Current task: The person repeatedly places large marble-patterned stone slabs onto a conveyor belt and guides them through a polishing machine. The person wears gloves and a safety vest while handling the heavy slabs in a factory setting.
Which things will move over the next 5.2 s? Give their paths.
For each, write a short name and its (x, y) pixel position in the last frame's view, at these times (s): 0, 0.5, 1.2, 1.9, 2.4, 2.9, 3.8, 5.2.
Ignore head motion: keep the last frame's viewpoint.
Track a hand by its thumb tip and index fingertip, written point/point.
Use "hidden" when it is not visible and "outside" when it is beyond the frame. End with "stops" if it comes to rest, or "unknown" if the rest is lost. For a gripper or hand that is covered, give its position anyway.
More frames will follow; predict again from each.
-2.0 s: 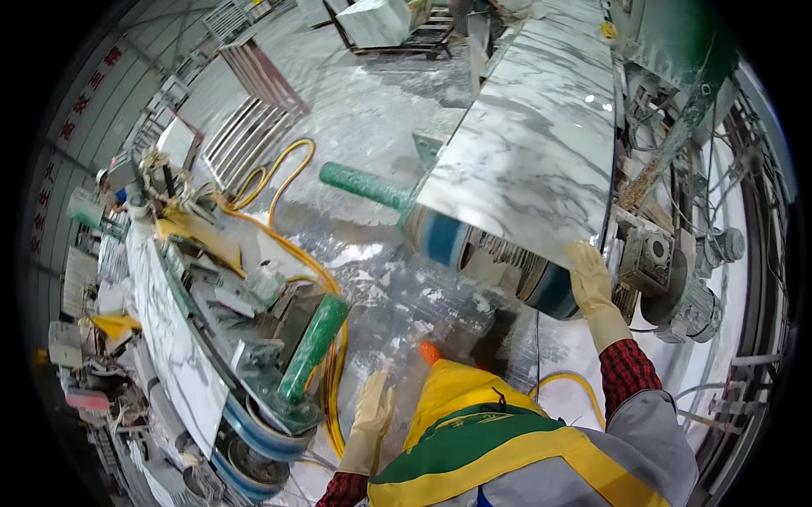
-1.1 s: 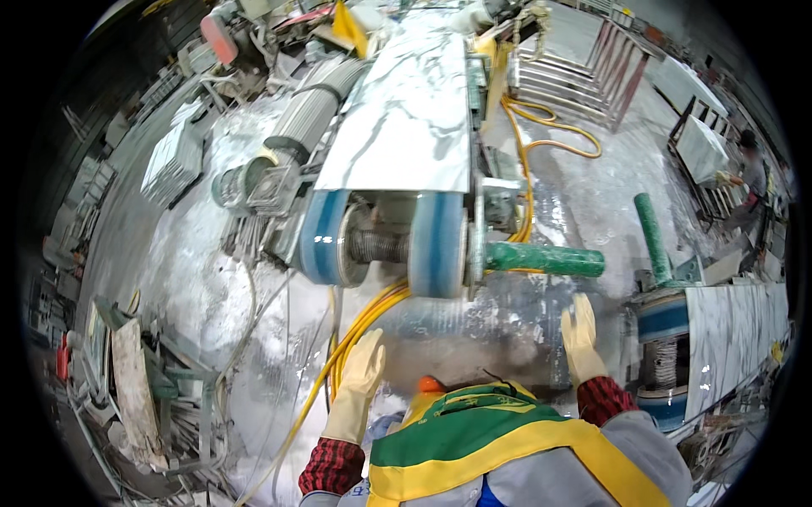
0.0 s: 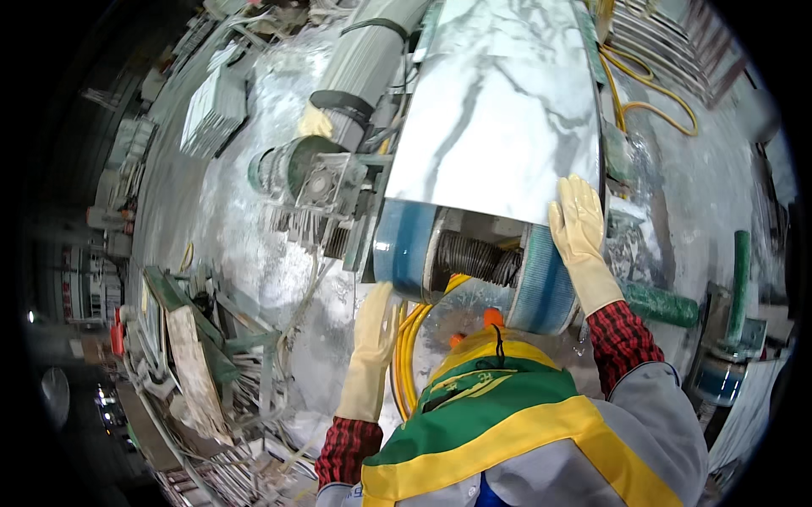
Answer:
white marble slab with a bold grey vein: (495, 137) (493, 145) (496, 136) (499, 147) (497, 144) (494, 147) (489, 156) (512, 180)
left hand: (394, 309)/(389, 286) (425, 214)/(419, 180) (435, 202)/(433, 172) (424, 200)/(428, 177) (434, 209)/(430, 182) (426, 209)/(428, 189) (427, 219)/(426, 195) (449, 199)/(442, 169)
right hand: (556, 204)/(564, 179) (552, 210)/(562, 186) (563, 222)/(568, 198) (562, 228)/(567, 204) (564, 198)/(571, 171) (574, 190)/(578, 163) (573, 194)/(577, 169) (581, 205)/(582, 183)

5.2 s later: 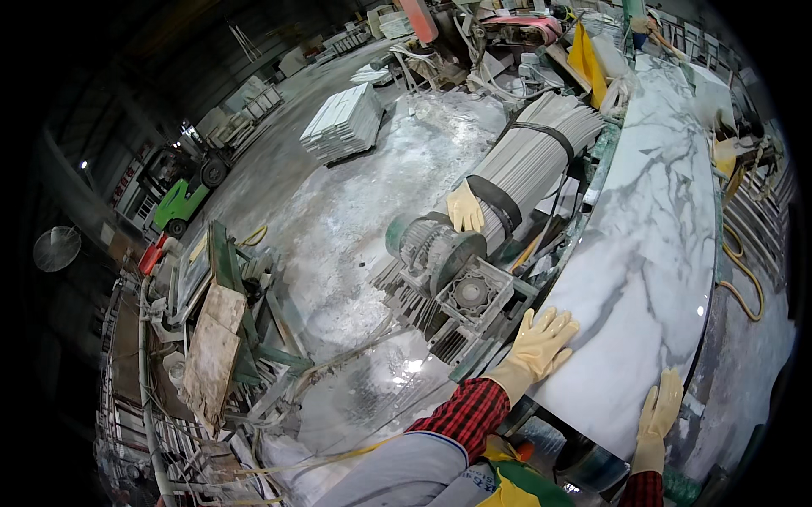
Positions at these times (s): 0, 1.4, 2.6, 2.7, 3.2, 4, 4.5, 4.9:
white marble slab with a bold grey vein: (622, 355) (609, 350) (607, 357) (605, 359) (600, 364) (597, 369) (593, 372) (592, 377)
left hand: (566, 351)/(573, 324) (546, 350)/(561, 330) (541, 360)/(554, 338) (542, 361)/(554, 340) (541, 365)/(553, 343) (536, 370)/(549, 349) (532, 373)/(544, 352) (528, 376)/(540, 355)
right hand: (658, 391)/(668, 372) (643, 401)/(658, 383) (638, 409)/(653, 392) (639, 409)/(654, 393) (637, 413)/(651, 398) (633, 419)/(648, 403) (629, 421)/(645, 405) (616, 441)/(636, 423)

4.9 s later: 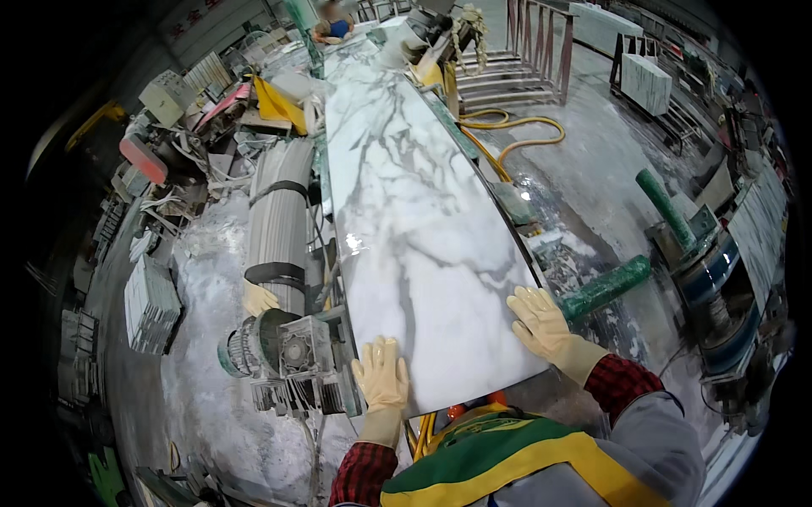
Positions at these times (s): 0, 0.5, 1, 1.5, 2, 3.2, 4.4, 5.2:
white marble slab with a bold grey vein: (441, 314) (443, 320) (441, 319) (452, 324) (452, 320) (486, 329) (693, 336) (711, 313)
left hand: (401, 362)/(391, 342) (402, 373)/(392, 350) (402, 375)/(389, 351) (413, 372)/(404, 345) (404, 354)/(398, 327) (379, 296)/(363, 296) (668, 273)/(649, 279) (691, 255)/(679, 260)
right hand: (518, 325)/(514, 300) (481, 257)/(479, 234) (497, 294)/(497, 267) (550, 392)/(571, 376) (509, 390)/(511, 403) (518, 406)/(518, 403) (717, 371)/(710, 374) (707, 399)/(696, 398)

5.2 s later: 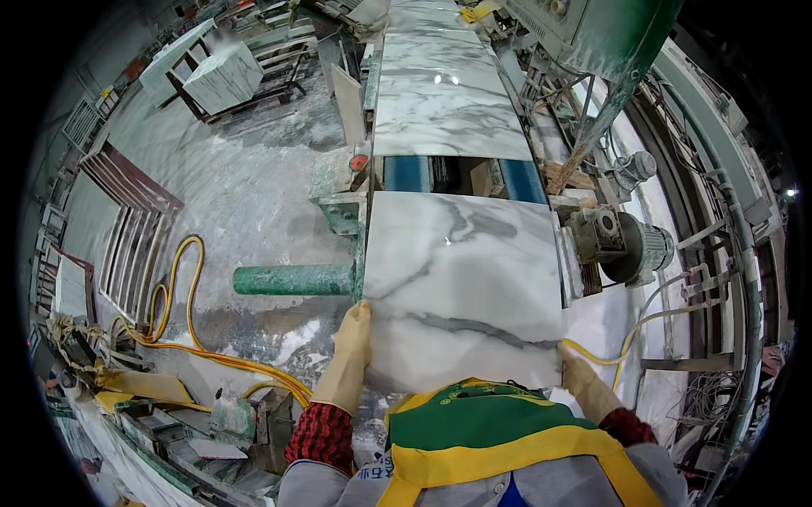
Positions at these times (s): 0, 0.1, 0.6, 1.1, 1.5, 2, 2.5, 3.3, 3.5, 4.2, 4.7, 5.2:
white marble slab with a bold grey vein: (463, 289) (468, 280) (469, 237) (472, 224) (474, 220) (483, 191) (477, 198) (476, 206) (476, 204) (476, 225) (490, 234) (449, 260)
left hand: (364, 300)/(363, 304) (369, 294)/(370, 296) (361, 297)/(366, 304) (362, 287)/(370, 295) (366, 285)/(366, 296) (391, 270)/(380, 253) (431, 275)/(429, 244) (353, 362)/(344, 342) (382, 341)/(377, 318) (380, 398)/(368, 386) (429, 484)/(414, 477) outside
right hand: (558, 343)/(544, 348) (554, 355)/(541, 361) (548, 311)/(541, 316) (548, 300)/(543, 305) (545, 304)/(540, 308) (559, 291)/(562, 288) (504, 282)/(508, 250) (385, 299)/(372, 281) (437, 297)/(422, 277) (502, 286)/(501, 260) (496, 280)/(493, 251) (474, 395)/(464, 374)

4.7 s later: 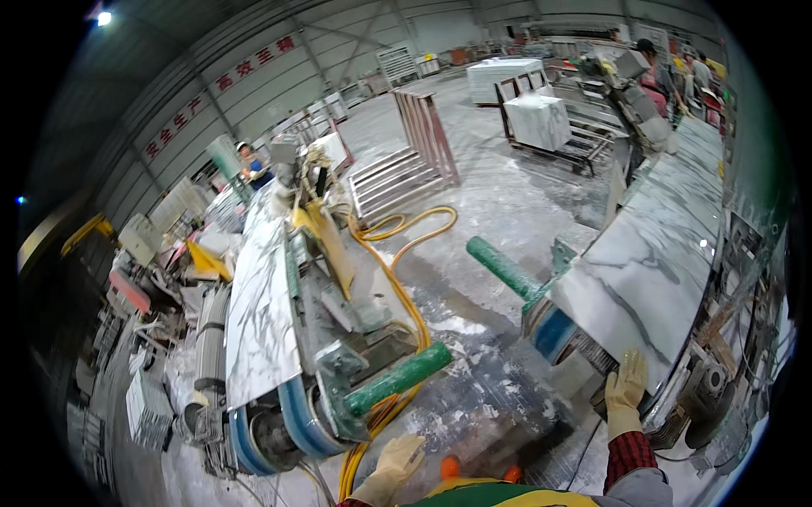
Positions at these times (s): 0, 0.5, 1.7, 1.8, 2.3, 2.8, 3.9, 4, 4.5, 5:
white marble slab with a bold grey vein: (628, 304) (581, 296) stops
white marble slab with dense grey veins: (260, 355) (260, 355) (265, 362) (263, 364) (263, 365) (260, 367) (265, 371) (268, 368) (271, 374) (269, 375)
left hand: (423, 455)/(423, 440) (374, 490)/(373, 480) (257, 456)/(246, 440) (255, 444)/(245, 428) (256, 416)/(249, 402) (254, 417)/(248, 404) (255, 421)/(248, 411) (254, 423)/(247, 412) stops
right hand: (614, 375)/(628, 350) (519, 451)/(531, 431) (303, 390)/(297, 374) (299, 390)/(294, 375) (297, 389)/(291, 376) (301, 392)/(296, 380) (302, 389)/(295, 375) (301, 390)/(295, 375) stops

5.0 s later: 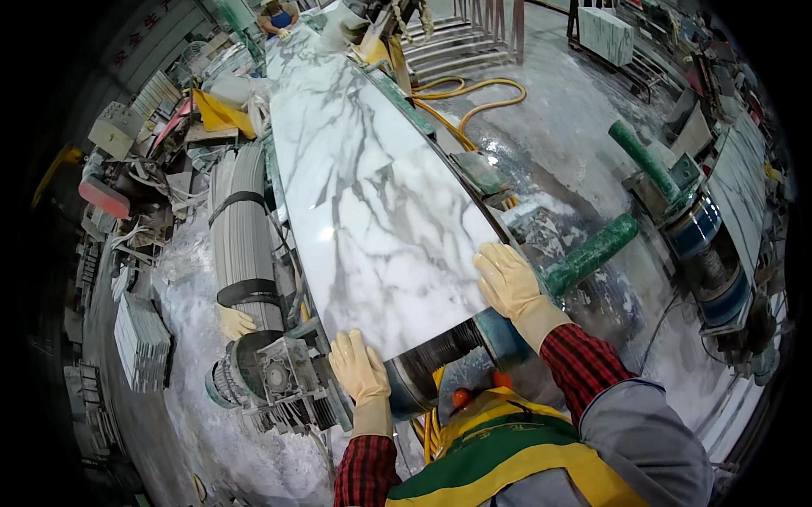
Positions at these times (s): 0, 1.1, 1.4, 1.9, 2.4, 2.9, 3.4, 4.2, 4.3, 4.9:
white marble slab with dense grey veins: (396, 253) (399, 257) (399, 260) (398, 266) (398, 269) (401, 271) (403, 277) (407, 283) stops
left hand: (370, 349)/(354, 331) (376, 326)/(365, 302) (377, 326)/(367, 303) (379, 330)/(368, 308) (380, 333)/(369, 312) (383, 337)/(371, 315) (383, 340)/(372, 319) unknown
right hand: (483, 281)/(479, 258) (467, 276)/(462, 244) (470, 278)/(465, 247) (476, 274)/(471, 251) (479, 276)/(473, 253) (481, 280)/(476, 257) (483, 284)/(478, 262) (488, 290)/(482, 269) stops

